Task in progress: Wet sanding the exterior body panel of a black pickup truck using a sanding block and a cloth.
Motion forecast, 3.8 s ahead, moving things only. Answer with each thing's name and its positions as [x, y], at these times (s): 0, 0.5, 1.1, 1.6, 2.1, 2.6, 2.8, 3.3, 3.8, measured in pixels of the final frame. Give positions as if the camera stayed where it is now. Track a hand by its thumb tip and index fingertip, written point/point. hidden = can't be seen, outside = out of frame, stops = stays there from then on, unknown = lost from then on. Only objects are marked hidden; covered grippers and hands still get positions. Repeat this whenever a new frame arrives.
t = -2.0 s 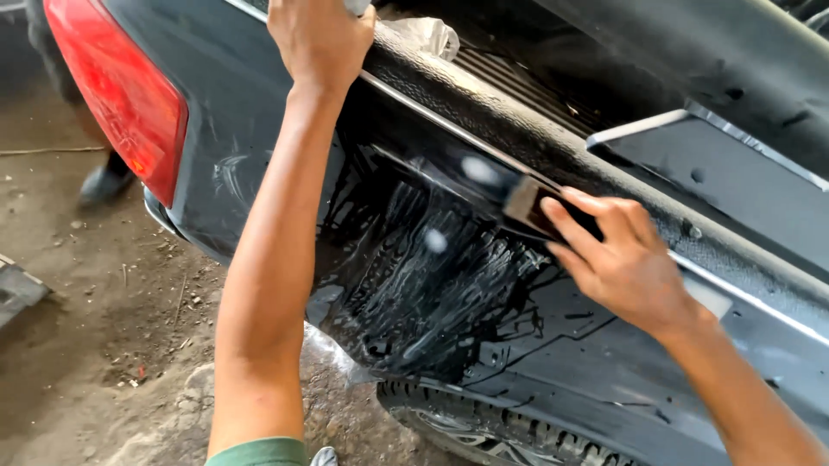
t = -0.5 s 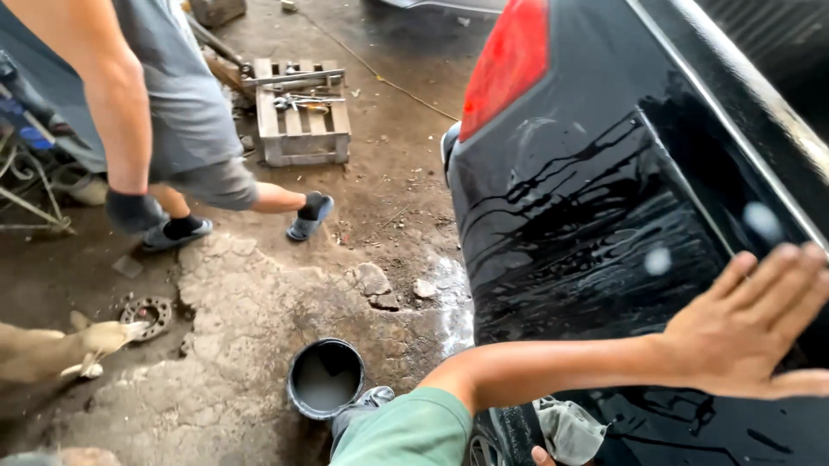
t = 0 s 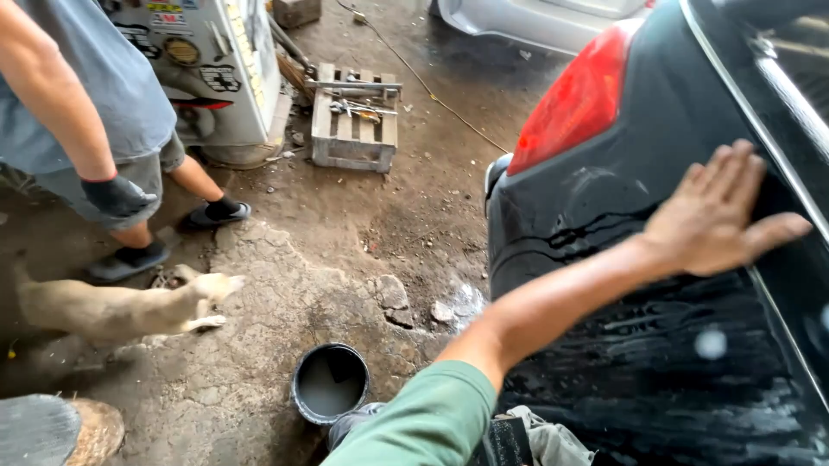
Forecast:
dark rectangular sanding block: hidden [503, 465] outside [507, 457] [500, 452] [500, 450] [500, 452] [498, 453] outside
light grey cloth: hidden [548, 440] [541, 453] [552, 457] [544, 445] [543, 443] [543, 444] [541, 446] outside
left hand: [807, 234]/[771, 155] outside/[777, 259] [791, 335]/[755, 254] [760, 251]/[724, 192] [743, 254]/[730, 192] [770, 369]/[772, 296] [757, 254]/[744, 193] [798, 301]/[769, 225] outside/[808, 261]

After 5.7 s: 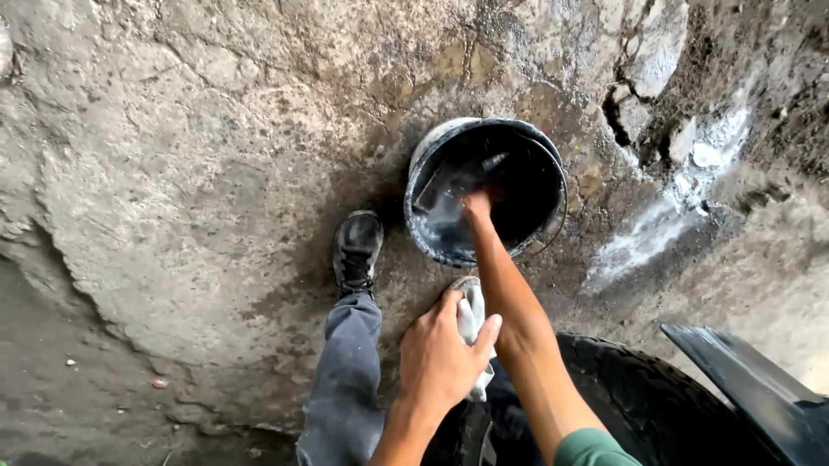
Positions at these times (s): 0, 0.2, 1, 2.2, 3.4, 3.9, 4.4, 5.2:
light grey cloth: [473, 324] [467, 324] outside hidden hidden hidden hidden hidden
left hand: [498, 314]/[463, 288] [490, 314]/[460, 295] outside/[587, 386] unknown
right hand: [463, 192]/[467, 192] [466, 200]/[474, 198] [653, 448]/[640, 390] unknown

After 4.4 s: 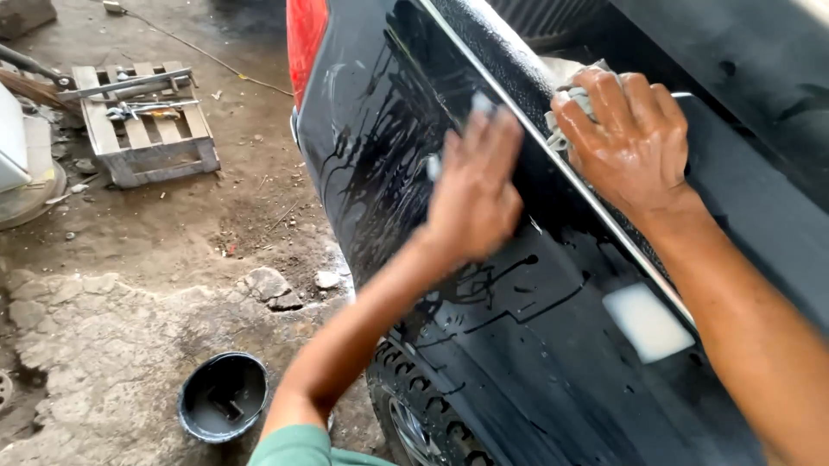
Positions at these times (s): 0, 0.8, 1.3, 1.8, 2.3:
light grey cloth: [570, 116] [562, 115] [560, 110] [561, 107] [552, 106]
grey sandpaper sheet: hidden hidden [426, 92] [467, 119] [416, 65]
left hand: [507, 198]/[515, 131] [494, 231]/[514, 160] [455, 168]/[467, 99] [465, 159]/[489, 91] [439, 132]/[459, 62]
right hand: [573, 105]/[569, 98] [564, 100]/[563, 94] [563, 100]/[557, 96] [562, 100]/[560, 93] [555, 102]/[554, 99]

